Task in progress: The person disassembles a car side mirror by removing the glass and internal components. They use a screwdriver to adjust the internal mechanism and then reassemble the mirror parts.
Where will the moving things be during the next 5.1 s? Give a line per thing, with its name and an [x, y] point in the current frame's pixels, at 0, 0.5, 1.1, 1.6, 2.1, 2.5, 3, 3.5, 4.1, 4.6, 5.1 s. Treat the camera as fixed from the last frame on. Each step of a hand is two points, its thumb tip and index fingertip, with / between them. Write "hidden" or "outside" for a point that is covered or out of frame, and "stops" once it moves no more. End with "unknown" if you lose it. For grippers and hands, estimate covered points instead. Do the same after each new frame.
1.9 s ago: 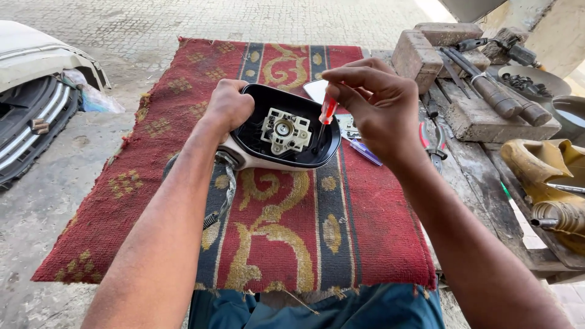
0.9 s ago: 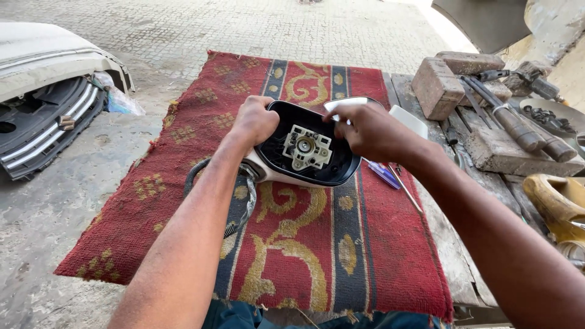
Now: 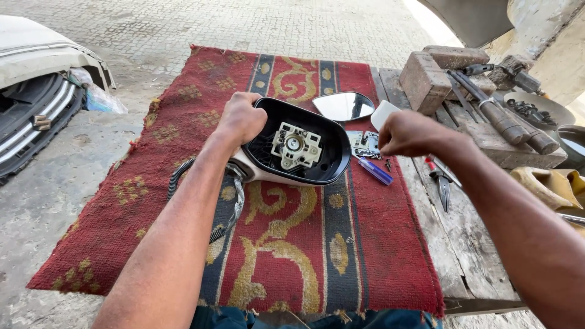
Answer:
car side mirror housing with cable: [296, 143] [297, 143] [308, 147] [296, 161] [302, 161] [303, 150] [307, 155] [303, 155] [303, 154] [304, 152] [300, 149]
red-handled screwdriver: [393, 173] [393, 173] [397, 67] [304, 111] [323, 107] [327, 141] [331, 144] [324, 164] [320, 172] [323, 173] [321, 168]
left hand: [260, 120]/[279, 117] [259, 122]/[277, 117] [270, 122]/[287, 107] [298, 107]/[297, 115] [273, 128]/[292, 112] [276, 123]/[290, 105] [274, 126]/[292, 114] [273, 127]/[291, 115] [273, 125]/[293, 112] [274, 124]/[293, 114] [273, 124]/[289, 117]
right hand: [382, 156]/[377, 155] [362, 124]/[363, 115] [384, 77]/[422, 33] [292, 123]/[281, 90] [309, 111]/[309, 78] [325, 144]/[318, 129] [332, 147]/[326, 132] [322, 169]/[310, 162] [320, 176]/[306, 172] [322, 177]/[311, 172] [307, 168]/[305, 140]

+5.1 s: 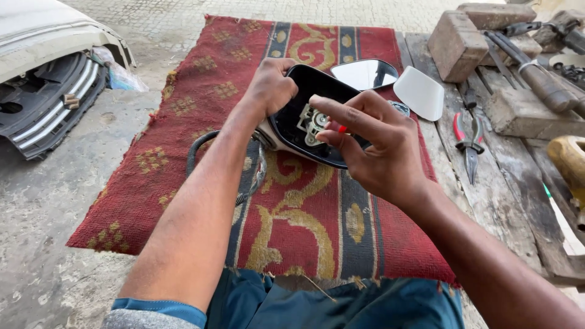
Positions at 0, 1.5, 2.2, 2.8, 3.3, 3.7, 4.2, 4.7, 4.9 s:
car side mirror housing with cable: [315, 117] [314, 115] [316, 113] [323, 112] [323, 109] stops
red-handled screwdriver: [335, 128] hidden hidden [343, 98] [360, 87] [356, 90] [359, 89] [359, 93] [355, 89]
left hand: [288, 91]/[305, 83] [290, 92]/[306, 84] [298, 90]/[303, 66] [300, 87]/[302, 62] [295, 75]/[291, 66] [298, 76]/[291, 68] [306, 76]/[299, 66] stops
right hand: [321, 133]/[319, 100] [335, 91]/[338, 126] [329, 104]/[349, 127] [324, 104]/[343, 55] [346, 97]/[349, 50] [347, 97]/[351, 52] [347, 88]/[360, 48] [350, 83]/[358, 52] [355, 78]/[359, 47]

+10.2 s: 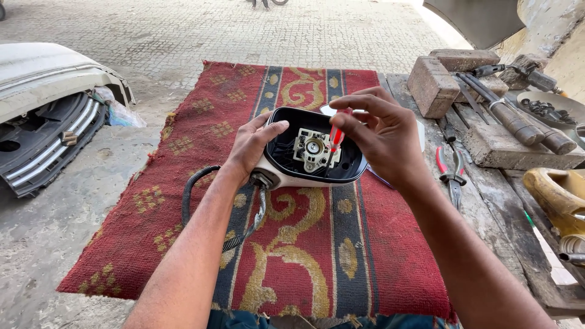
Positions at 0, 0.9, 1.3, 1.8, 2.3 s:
red-handled screwdriver: [335, 139] [333, 137] [332, 136] [346, 120] hidden
left hand: [291, 123]/[286, 110] [292, 123]/[287, 110] [291, 121]/[286, 109] [285, 125]/[274, 110] [295, 138]/[284, 111]
right hand: [331, 120]/[335, 102] [338, 118]/[330, 102] [330, 126]/[330, 104] [360, 94]/[350, 78] [358, 98]/[343, 94]

